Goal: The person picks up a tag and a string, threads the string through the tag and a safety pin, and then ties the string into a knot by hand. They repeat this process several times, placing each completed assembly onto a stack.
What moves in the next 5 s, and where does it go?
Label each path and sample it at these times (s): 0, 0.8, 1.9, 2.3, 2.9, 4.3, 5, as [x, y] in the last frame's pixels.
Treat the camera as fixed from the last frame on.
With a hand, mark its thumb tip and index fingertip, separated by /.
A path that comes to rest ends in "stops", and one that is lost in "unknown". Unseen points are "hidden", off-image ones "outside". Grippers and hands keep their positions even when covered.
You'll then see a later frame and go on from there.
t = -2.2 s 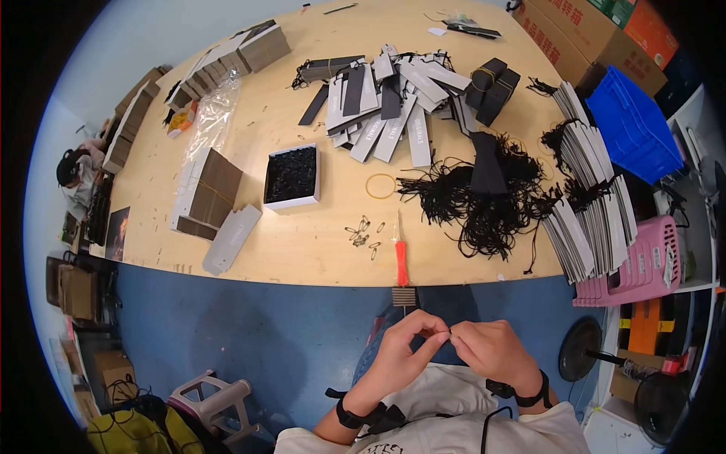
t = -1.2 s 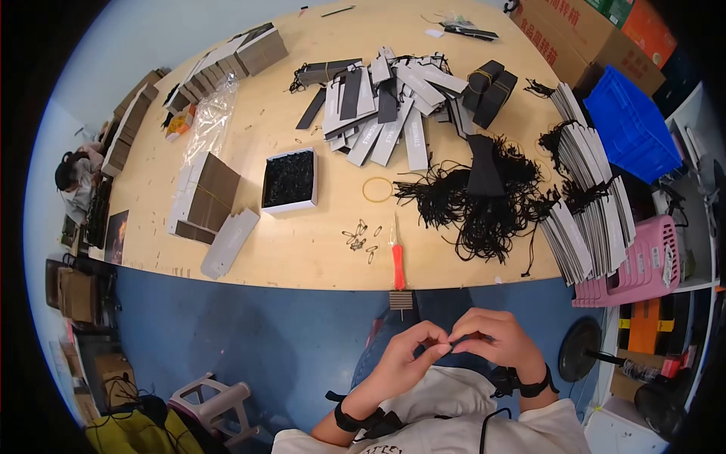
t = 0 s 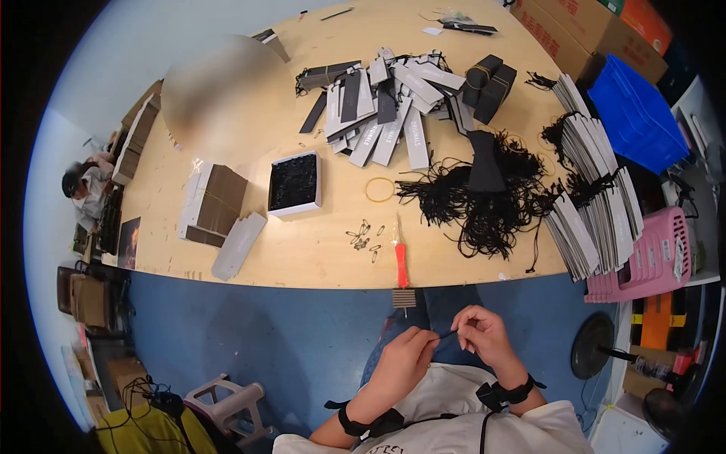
black string: [448, 334] hidden hidden hidden [434, 356] [430, 337] [438, 332]
left hand: [433, 345]/[437, 332] [425, 334]/[431, 334] [418, 342]/[413, 341] [422, 346]/[419, 342] [428, 356]/[439, 358] [425, 340]/[425, 342] [435, 337]/[435, 334]
right hand: [457, 330]/[461, 328] [437, 336]/[440, 332] [428, 320]/[430, 317] [424, 335]/[425, 330] [436, 343]/[438, 344] [442, 341]/[436, 333] [446, 335]/[450, 332]

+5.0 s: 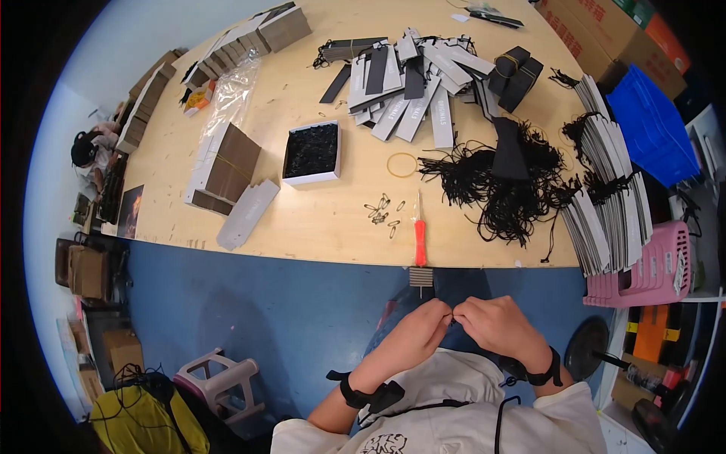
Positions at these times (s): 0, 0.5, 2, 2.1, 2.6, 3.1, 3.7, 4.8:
black string: [453, 314] [455, 319] [458, 322] [458, 323] [463, 332] [463, 331] [468, 333] [469, 327]
left hand: [449, 320]/[449, 317] [450, 326]/[450, 320] [451, 326]/[452, 323] [452, 328]/[453, 324] [450, 333]/[453, 329] [452, 336]/[454, 331] [458, 332]/[458, 335] [458, 328]/[463, 331]
right hand: [460, 319]/[465, 316] [462, 322]/[466, 316] [466, 327]/[464, 319] [466, 328]/[466, 323] [470, 334]/[476, 334] [471, 332]/[476, 340] [473, 340]/[474, 337] [476, 331]/[479, 325]

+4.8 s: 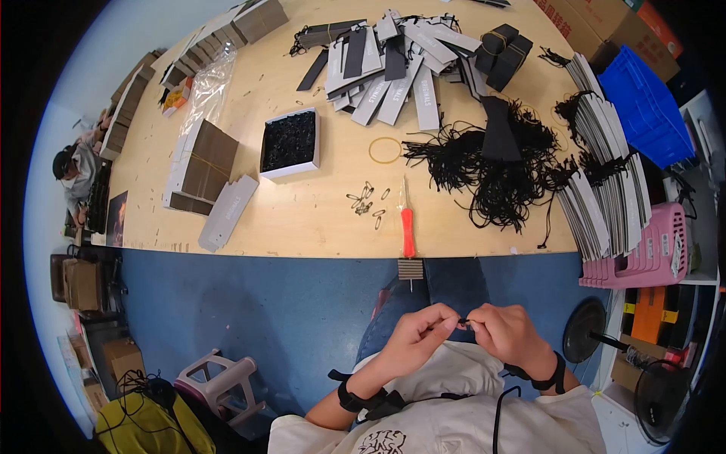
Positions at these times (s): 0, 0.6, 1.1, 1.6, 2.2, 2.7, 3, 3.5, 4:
black string: [464, 321] [457, 314] [451, 309] [458, 289] [460, 275] [462, 276] [461, 275] [461, 276] [466, 292]
small metal pin: hidden hidden hidden hidden hidden [401, 284] [409, 279] [413, 283] [424, 308]
left hand: [453, 322]/[458, 325] [455, 321]/[451, 330] [419, 314]/[422, 313] [406, 297]/[404, 290] [398, 284]/[394, 279] [402, 286]/[394, 281] [401, 288]/[393, 281] [405, 292]/[396, 288] [414, 306]/[409, 305]
right hand: [472, 324]/[475, 319] [460, 327]/[461, 317] [479, 311]/[479, 309] [498, 288]/[498, 284] [498, 274]/[500, 273] [495, 276]/[499, 275] [494, 276]/[498, 275] [493, 276]/[497, 275] [486, 286]/[491, 283]

